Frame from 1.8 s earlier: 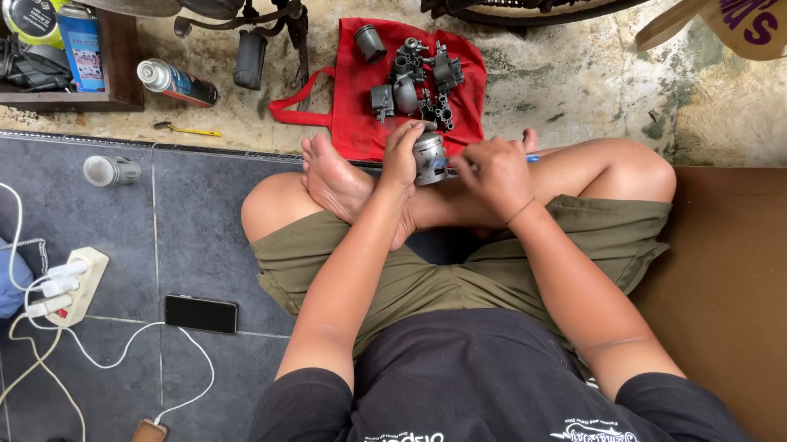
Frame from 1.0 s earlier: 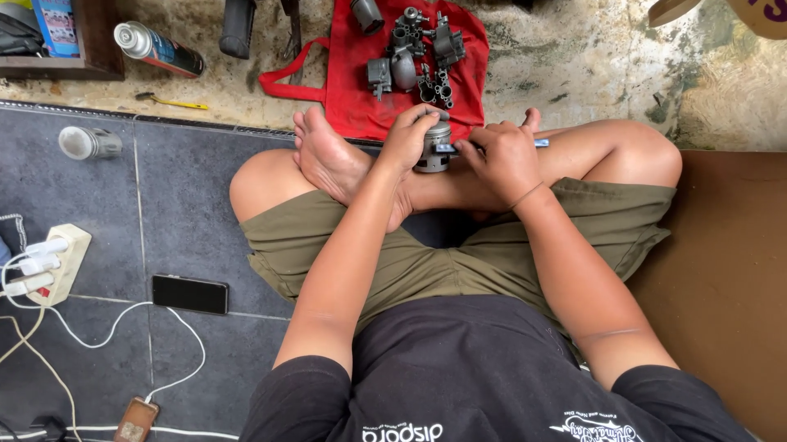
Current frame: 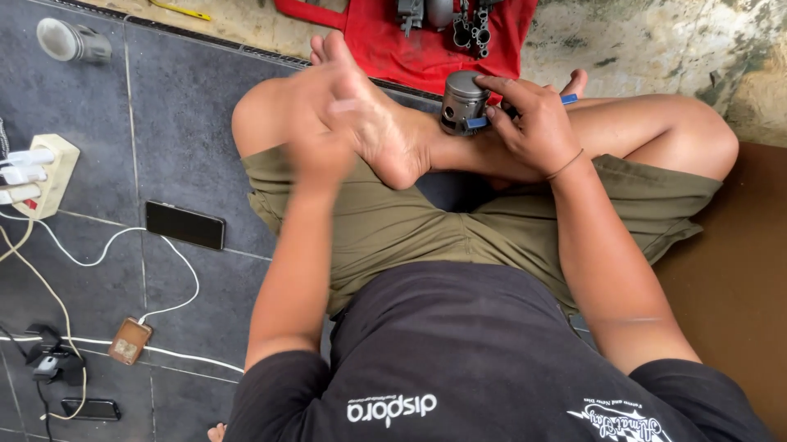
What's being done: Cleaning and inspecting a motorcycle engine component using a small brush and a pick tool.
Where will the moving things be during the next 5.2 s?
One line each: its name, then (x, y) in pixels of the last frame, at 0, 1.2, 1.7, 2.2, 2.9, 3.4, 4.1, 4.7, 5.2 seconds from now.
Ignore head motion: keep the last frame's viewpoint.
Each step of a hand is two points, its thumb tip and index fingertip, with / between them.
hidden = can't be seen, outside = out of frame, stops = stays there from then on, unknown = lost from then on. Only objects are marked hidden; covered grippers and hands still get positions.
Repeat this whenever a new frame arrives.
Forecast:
silver metal piston: (462, 103) (459, 99) (466, 101) (470, 99) (463, 82) (476, 86) stops
small blue and black brush: (521, 110) (514, 107) (522, 107) (523, 114) (525, 97) (534, 99) (549, 88) stops
left hand: (342, 97)/(340, 66) (175, 205)/(136, 233) (254, 124)/(208, 102) (478, 109)/(487, 61) (460, 40)/(459, 66) (462, 41)/(469, 66) (456, 54)/(464, 41) (486, 69)/(465, 28) (474, 69)/(473, 35)
right hand: (492, 109)/(479, 78) (482, 105)/(471, 77) (496, 105)/(484, 81) (492, 111)/(481, 81) (490, 89)/(502, 98) (502, 84)/(509, 93) (521, 71)/(532, 84) (527, 70)/(534, 85) (529, 70)/(536, 85)

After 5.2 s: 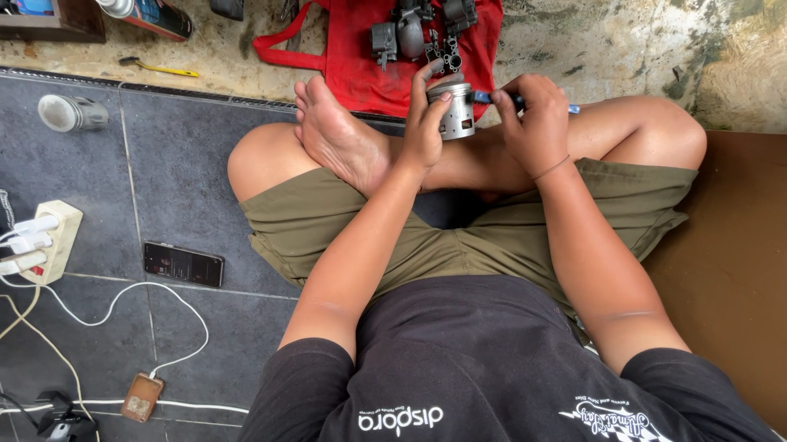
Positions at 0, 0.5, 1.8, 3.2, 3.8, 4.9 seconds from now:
small blue and black brush: (524, 103) (516, 109) (507, 116) (509, 128) (515, 106) (507, 113)
left hand: (447, 94)/(441, 63) (431, 88)/(447, 68) (443, 75)/(449, 68) (442, 88)/(454, 80) (433, 80)/(445, 76) (423, 74)/(442, 73)
right hand: (497, 89)/(506, 101) (483, 103)/(494, 109) (467, 118)/(480, 117) (474, 130)/(485, 128) (482, 95)/(496, 107) (468, 110)/(482, 111)

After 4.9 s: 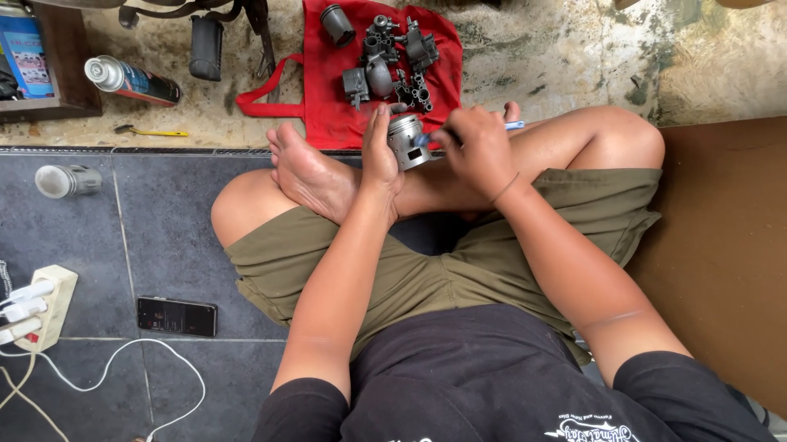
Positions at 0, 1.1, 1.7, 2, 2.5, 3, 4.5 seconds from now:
left hand: (385, 106)/(404, 103) (401, 106)/(404, 100) (396, 108)/(402, 101) (396, 109)/(401, 101) (396, 106)/(400, 101) (402, 108)/(405, 100) (399, 102)/(404, 99)

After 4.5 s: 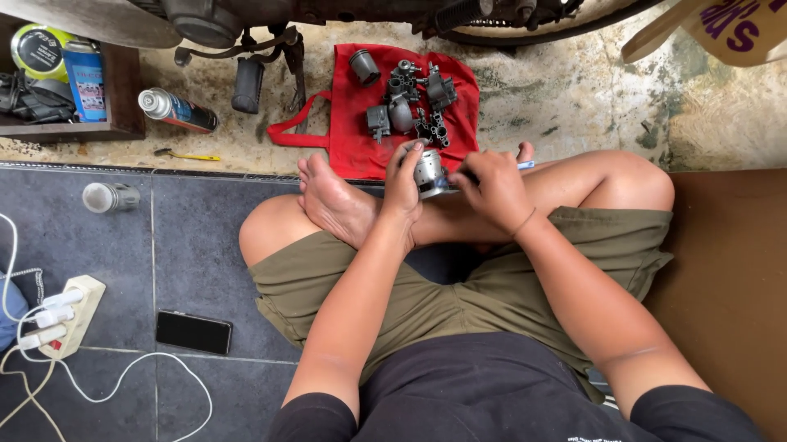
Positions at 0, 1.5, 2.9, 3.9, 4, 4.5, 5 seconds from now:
right hand: (455, 177)/(462, 174) (448, 179)/(459, 177) (460, 159)/(467, 161) (453, 179)/(463, 178) (449, 179)/(459, 179) (443, 186)/(456, 190) (448, 177)/(458, 176)

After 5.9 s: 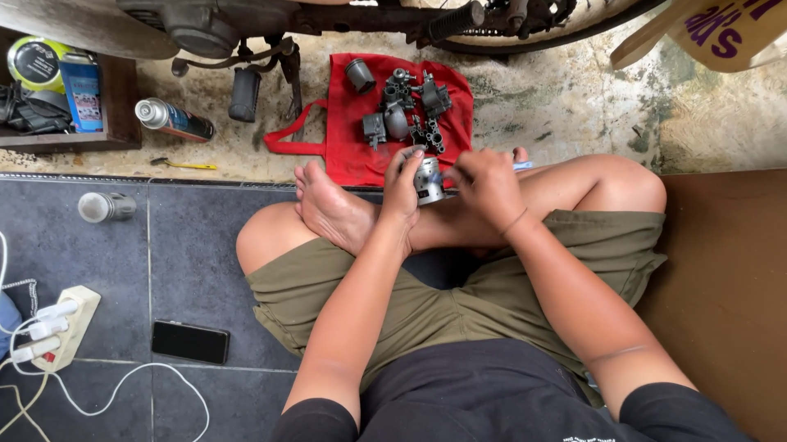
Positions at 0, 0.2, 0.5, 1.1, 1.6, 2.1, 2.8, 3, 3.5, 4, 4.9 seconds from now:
silver metal piston: (428, 180) (429, 177) (426, 177) (431, 175) (444, 179) (430, 178) stops
small blue and black brush: (482, 173) (477, 183) (478, 181) (483, 173) (502, 165) (490, 161) (479, 176) (490, 163) (485, 172) (492, 170) (494, 168)
left hand: (419, 150)/(421, 147) (415, 146)/(419, 142) (412, 157)/(417, 144) (422, 165)/(410, 139) (442, 158)/(439, 150) (419, 144)/(427, 144) (428, 154)/(426, 134) (430, 153)/(425, 139) (431, 154)/(426, 143) (433, 153)/(426, 139) (430, 153)/(416, 138)
right hand: (449, 172)/(458, 175) (443, 188)/(455, 191) (444, 188)/(454, 187) (451, 172)/(462, 176) (471, 159)/(482, 164) (460, 159)/(471, 161) (441, 182)/(455, 181) (457, 164)/(469, 165) (453, 172)/(463, 172) (461, 166)/(473, 170) (463, 165)/(474, 170)

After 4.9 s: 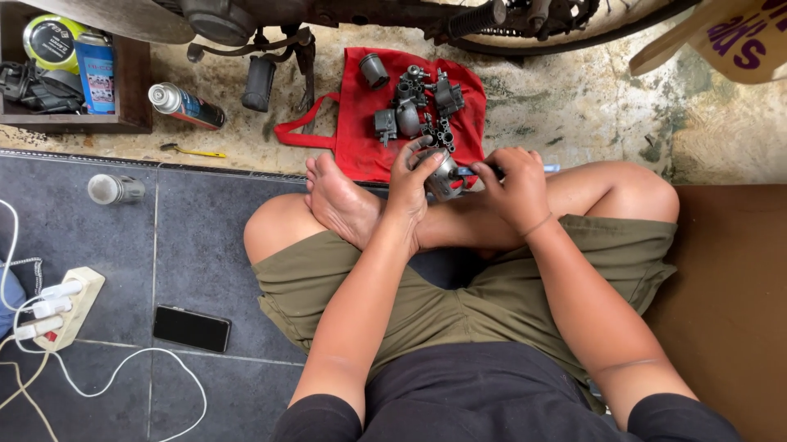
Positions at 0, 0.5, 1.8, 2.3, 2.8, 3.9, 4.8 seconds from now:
silver metal piston: (444, 177) (446, 178) (453, 185) (456, 185) (458, 187) (444, 175) (438, 178)
small blue and black brush: (507, 171) (506, 167) (536, 179) (509, 183) (509, 175) (487, 181) (469, 190)
left hand: (443, 152)/(429, 137) (446, 154)/(434, 136) (454, 160)/(441, 145) (456, 161)/(447, 150) (458, 161)/(449, 148) (437, 148)/(430, 135) (431, 148)/(421, 138)
right hand: (475, 166)/(486, 172) (473, 165)/(484, 171) (553, 146)/(523, 175) (508, 149)/(489, 181) (503, 146)/(479, 171) (470, 168)/(477, 174) (454, 173)/(462, 184)

